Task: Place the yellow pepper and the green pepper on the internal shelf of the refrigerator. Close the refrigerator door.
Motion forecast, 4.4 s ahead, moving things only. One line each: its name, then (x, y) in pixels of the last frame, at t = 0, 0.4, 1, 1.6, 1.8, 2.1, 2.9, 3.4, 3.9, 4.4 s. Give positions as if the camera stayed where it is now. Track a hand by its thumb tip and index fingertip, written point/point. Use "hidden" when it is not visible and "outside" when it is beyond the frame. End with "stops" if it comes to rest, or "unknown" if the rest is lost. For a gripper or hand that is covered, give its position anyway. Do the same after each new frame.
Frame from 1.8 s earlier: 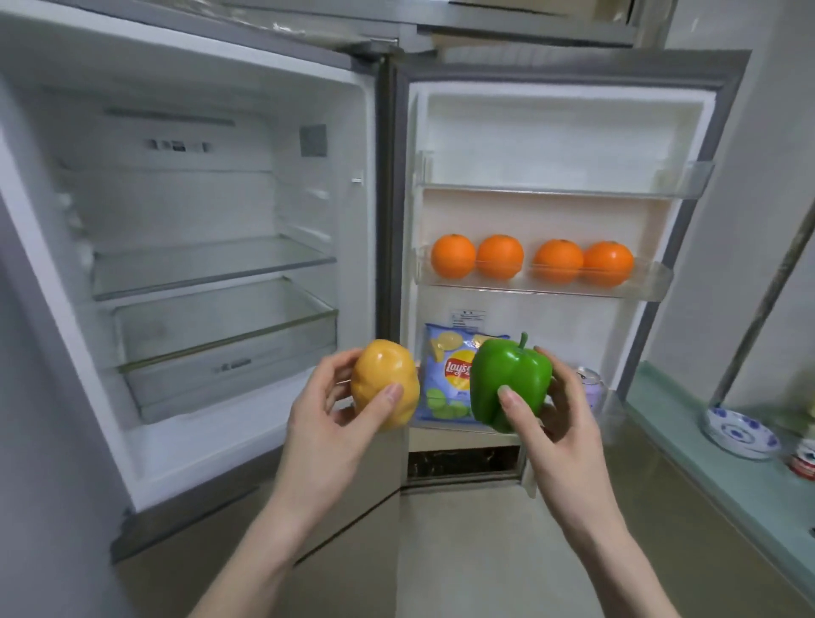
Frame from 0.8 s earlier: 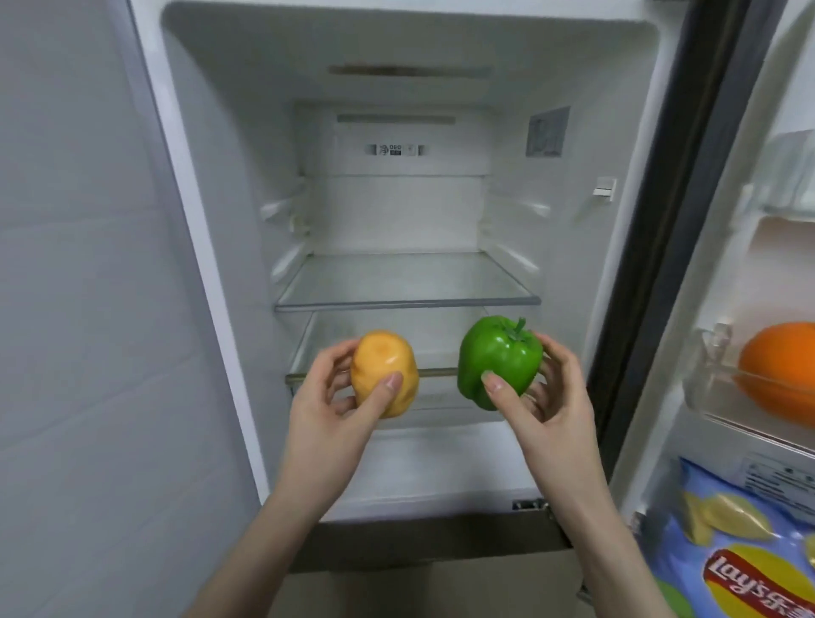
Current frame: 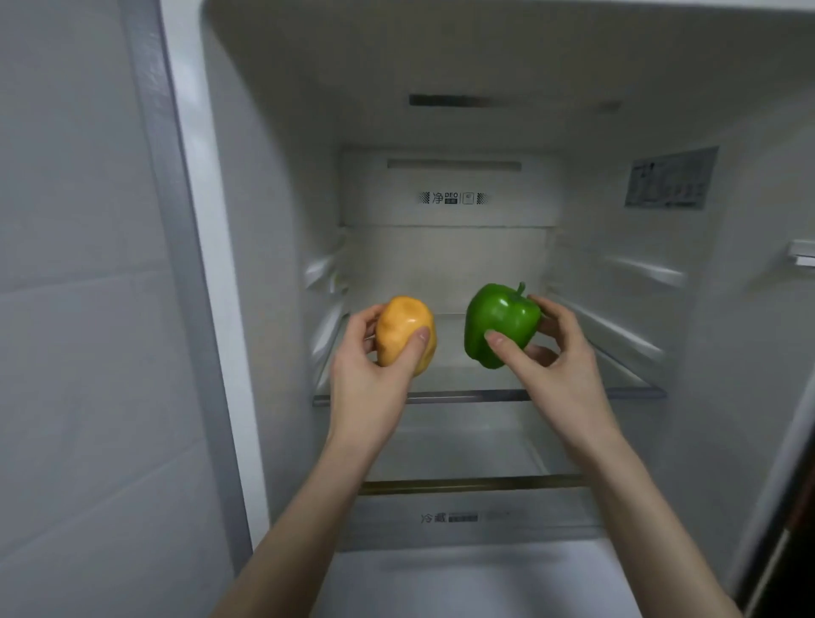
green bell pepper: (502, 325) (483, 327) stops
left hand: (423, 331)/(390, 305) (432, 326)/(405, 317) (422, 315)/(401, 325) (417, 320)/(388, 314) (422, 338)/(398, 318) (431, 365)/(412, 334) (565, 593)/(506, 504) outside unknown
right hand: (490, 337)/(523, 295) (469, 331)/(501, 295) (466, 341)/(498, 297) (462, 346)/(502, 290) (465, 345)/(511, 286) (507, 367)/(535, 317) (654, 575)/(655, 470) outside unknown

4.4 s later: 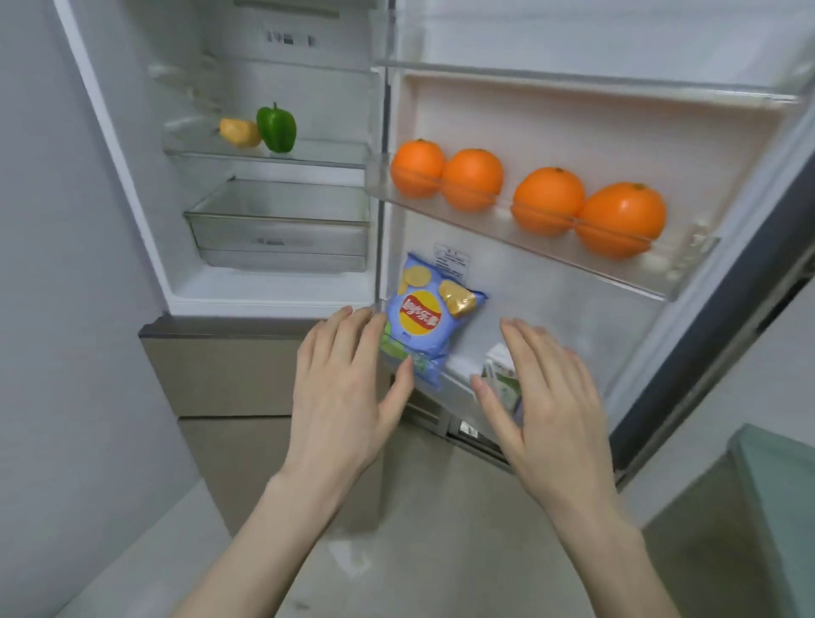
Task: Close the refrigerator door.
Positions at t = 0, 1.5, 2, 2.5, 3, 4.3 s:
refrigerator door: (560, 229) (657, 239) (481, 239) (275, 167) (191, 142) (242, 129)
left hand: (400, 357)/(375, 319) (563, 413)/(530, 378) (426, 485)/(374, 430) (227, 434)/(72, 372) (83, 353)/outside (169, 237)/(133, 188)
right hand: (482, 378)/(512, 325) (746, 417)/(667, 369) (556, 472)/(486, 401) (281, 383)/(276, 313) (189, 296)/(192, 223) (215, 229)/(213, 180)

